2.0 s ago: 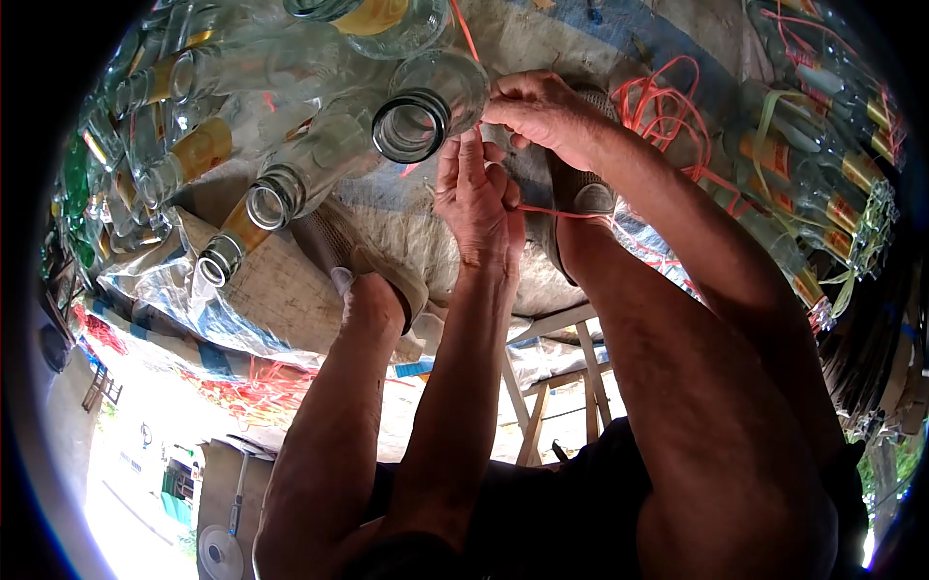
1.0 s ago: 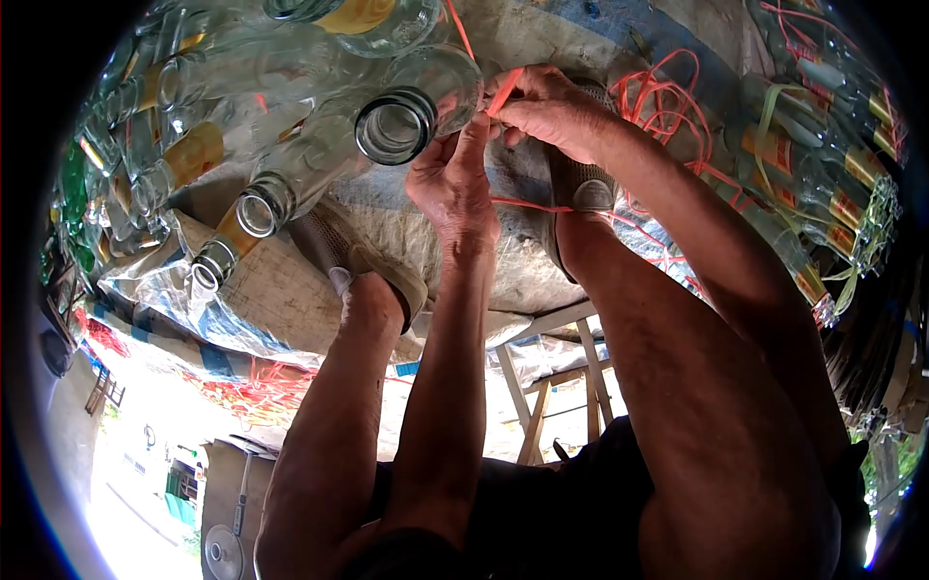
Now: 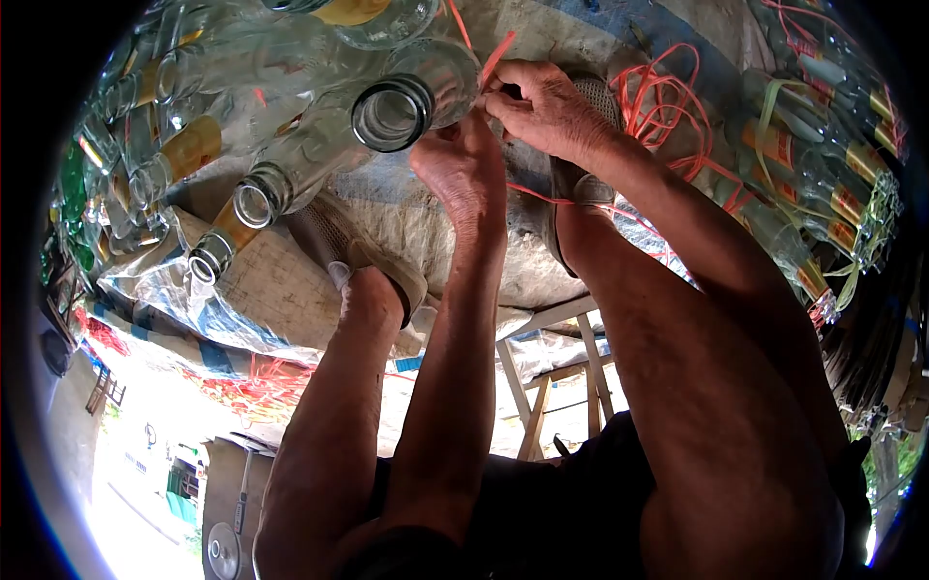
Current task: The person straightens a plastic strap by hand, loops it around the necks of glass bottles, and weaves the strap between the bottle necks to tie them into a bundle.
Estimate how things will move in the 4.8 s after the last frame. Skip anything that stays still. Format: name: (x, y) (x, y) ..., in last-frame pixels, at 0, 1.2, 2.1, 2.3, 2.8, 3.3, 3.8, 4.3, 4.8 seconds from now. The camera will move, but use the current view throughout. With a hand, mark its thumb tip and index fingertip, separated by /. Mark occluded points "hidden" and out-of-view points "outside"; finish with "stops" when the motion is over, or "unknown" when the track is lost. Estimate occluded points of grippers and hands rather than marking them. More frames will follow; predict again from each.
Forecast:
red plastic strap: (528, 193) (522, 181) (514, 191) (517, 193) (519, 190) (521, 195) (508, 201) (514, 200) (466, 244)
left hand: (469, 104)/(481, 111) (471, 107)/(473, 102) (469, 113)/(466, 111) (465, 112)/(462, 114) (462, 114)/(441, 127) (456, 113)/(449, 122) (456, 115)/(446, 130) (459, 116)/(455, 126) (456, 144)/(461, 144)
right hand: (485, 96)/(483, 94) (476, 101)/(479, 121) (484, 98)/(477, 113) (482, 96)/(478, 111) (484, 81)/(480, 100) (481, 84)/(477, 96) (476, 83)/(474, 91) (479, 78)/(479, 86) (506, 96)/(502, 93)

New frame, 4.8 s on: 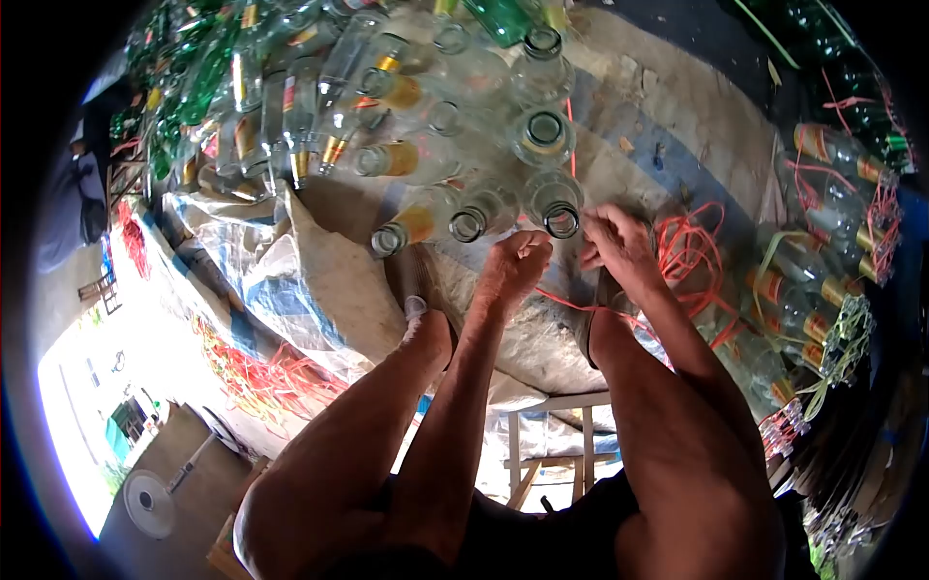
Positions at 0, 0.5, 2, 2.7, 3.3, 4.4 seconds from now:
red plastic strap: (559, 299) (531, 350) stops
left hand: (546, 243)/(546, 245) (497, 272)/(496, 269) (502, 253)/(482, 226) (493, 256)/(468, 232) (495, 250)/(464, 225) (480, 238)/(457, 223)
right hand: (588, 222)/(585, 218) (614, 261)/(611, 265) (606, 268)/(603, 268) (501, 72)/(489, 6) (436, 68)/(444, 33) (424, 152)/(419, 118)

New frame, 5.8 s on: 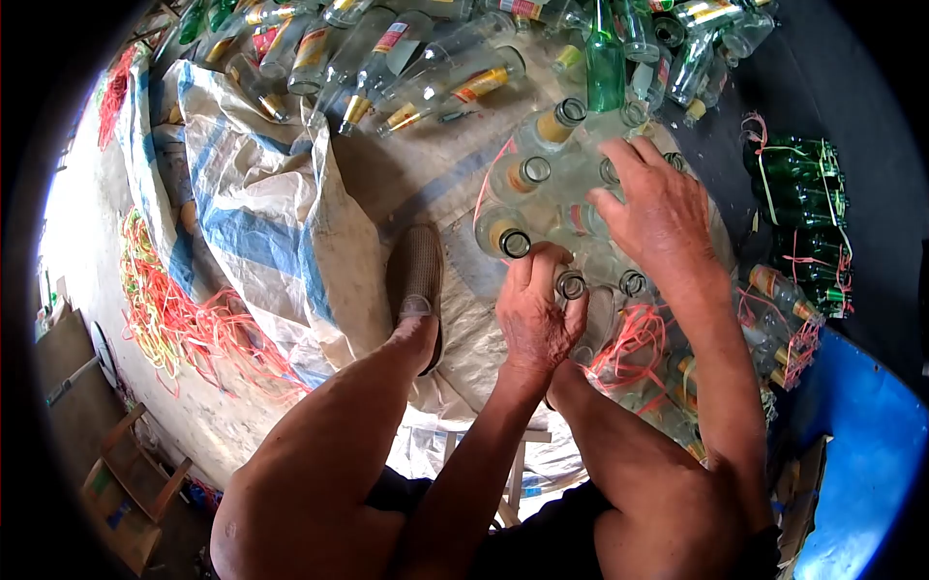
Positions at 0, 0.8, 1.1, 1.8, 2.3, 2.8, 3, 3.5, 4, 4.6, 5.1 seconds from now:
clear glass bottle: (462, 43) (462, 43) (462, 43) (462, 43) (462, 43) (465, 39) (465, 37) (468, 36) (454, 31) (401, 31) outside
left hand: (573, 277)/(564, 259) (571, 276)/(564, 258) (572, 278)/(565, 259) (415, 232)/(415, 227) (379, 101)/(384, 106) (394, 88)/(387, 96) (397, 85)/(381, 97) (395, 53)/(387, 65) (388, 20)/(385, 37) outside unknown
right hand: (605, 189)/(616, 156) (635, 205)/(648, 161) (640, 206)/(651, 165) (669, 214)/(684, 186) (686, 204)/(695, 185) (685, 210)/(691, 197) (685, 214)/(690, 199) (685, 225)/(691, 211) (687, 237)/(693, 223) (739, 259)/(744, 247) (809, 472)/(912, 336)

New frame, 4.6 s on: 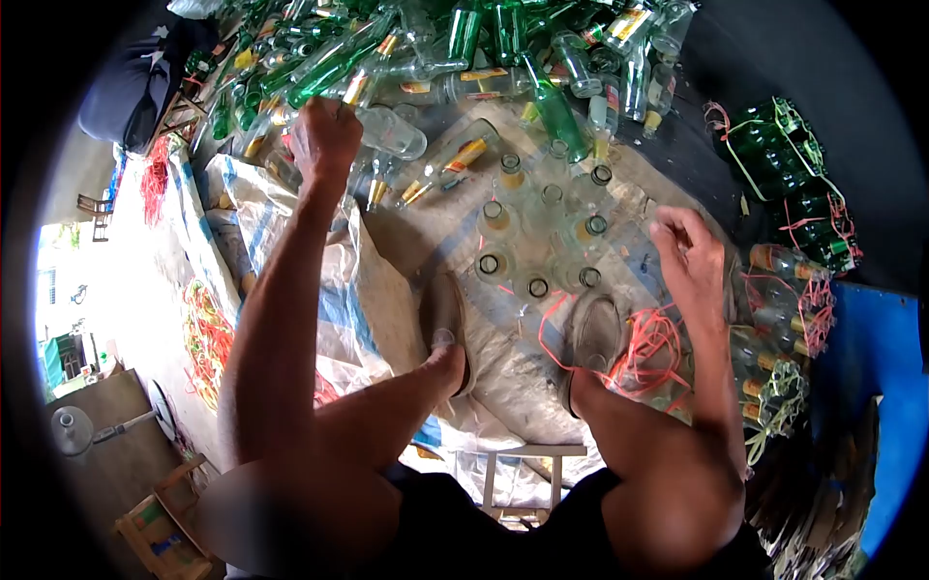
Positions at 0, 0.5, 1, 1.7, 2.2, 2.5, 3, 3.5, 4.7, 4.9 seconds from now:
clear glass bottle: (389, 132) (356, 177) (489, 361) hidden hidden hidden (566, 251) (544, 266) (507, 257) (504, 257)
left hand: (345, 112)/(339, 115) (282, 89)/(260, 99) (453, 245)/(358, 237) (577, 243)/(552, 220) (583, 245)/(564, 231) (576, 245)/(561, 220) (526, 316)/(511, 282) (547, 304)/(527, 296) (532, 304)/(526, 296) (532, 307)/(526, 299)
right hand: (661, 227)/(664, 216) (553, 281)/(567, 165) (481, 238)/(495, 144) (531, 246)/(540, 189) (552, 242)/(553, 212) (546, 250)/(550, 217) (553, 235)/(574, 194) (547, 255)/(562, 224) (520, 249)/(531, 222) (520, 251)/(531, 225)

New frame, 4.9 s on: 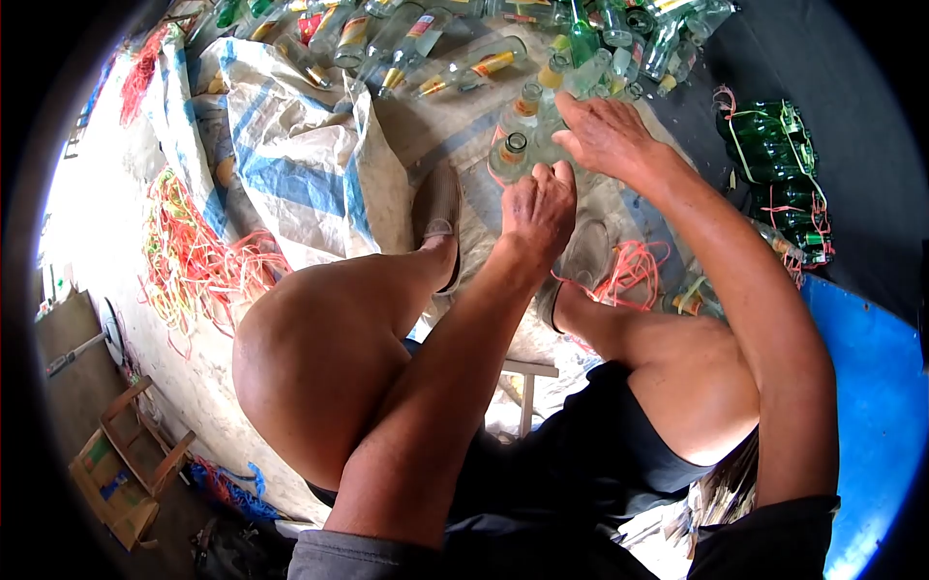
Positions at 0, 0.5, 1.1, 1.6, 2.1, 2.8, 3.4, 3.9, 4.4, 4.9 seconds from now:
red plastic strap: (569, 283) (569, 283) (569, 283) (569, 283) (569, 283) (555, 252) (570, 236) (612, 218) (623, 205) (606, 181)
clear glass bottle: (549, 135) (551, 128) (556, 133) (559, 140) (567, 143) stops
left hand: (557, 193)/(553, 184) (559, 189)/(556, 174) (571, 183)/(560, 166) (572, 185)/(556, 172) (575, 187)/(557, 173) (585, 193)/(576, 157) (578, 182)/(594, 137) (605, 197)/(618, 170) (597, 216)/(587, 169) (601, 192)/(593, 163)
right hand: (561, 135)/(577, 115) (563, 143)/(574, 123) (570, 152)/(573, 131) (569, 157)/(570, 127) (595, 149)/(586, 131) (555, 263)/(556, 244) (562, 251)/(562, 259) (616, 227)/(610, 228) (634, 198)/(640, 207) (612, 170)/(618, 173)

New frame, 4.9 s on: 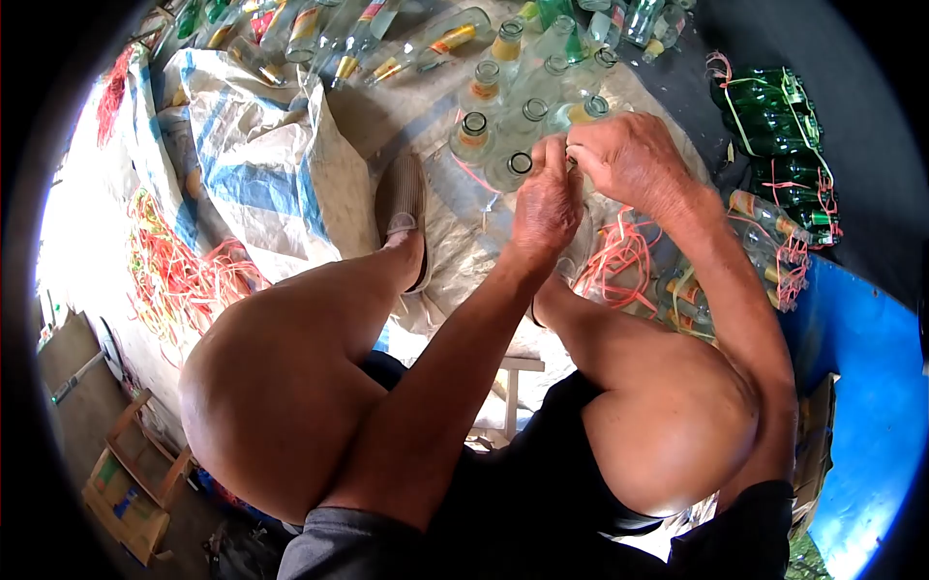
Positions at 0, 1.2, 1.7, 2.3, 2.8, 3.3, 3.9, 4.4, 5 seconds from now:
red plastic strap: (569, 162) (586, 169) (581, 173) (580, 183) (596, 213) (656, 200) (678, 154) (500, 62) (463, 50)
left hand: (573, 174)/(561, 140) (578, 166)/(566, 140) (577, 168)/(556, 133) (562, 221)/(579, 183) (571, 209)/(569, 203) (570, 193)/(569, 193) (550, 201)/(563, 203) (500, 190)/(522, 196) (476, 165)/(500, 181)
right hand: (580, 148)/(589, 151) (594, 171)/(596, 167) (592, 191)/(594, 192) (592, 214)/(592, 211) (622, 225)/(624, 220) (718, 218)/(717, 230) (774, 140)/(765, 149) (558, 26)/(559, 28) (488, 22)/(502, 20)

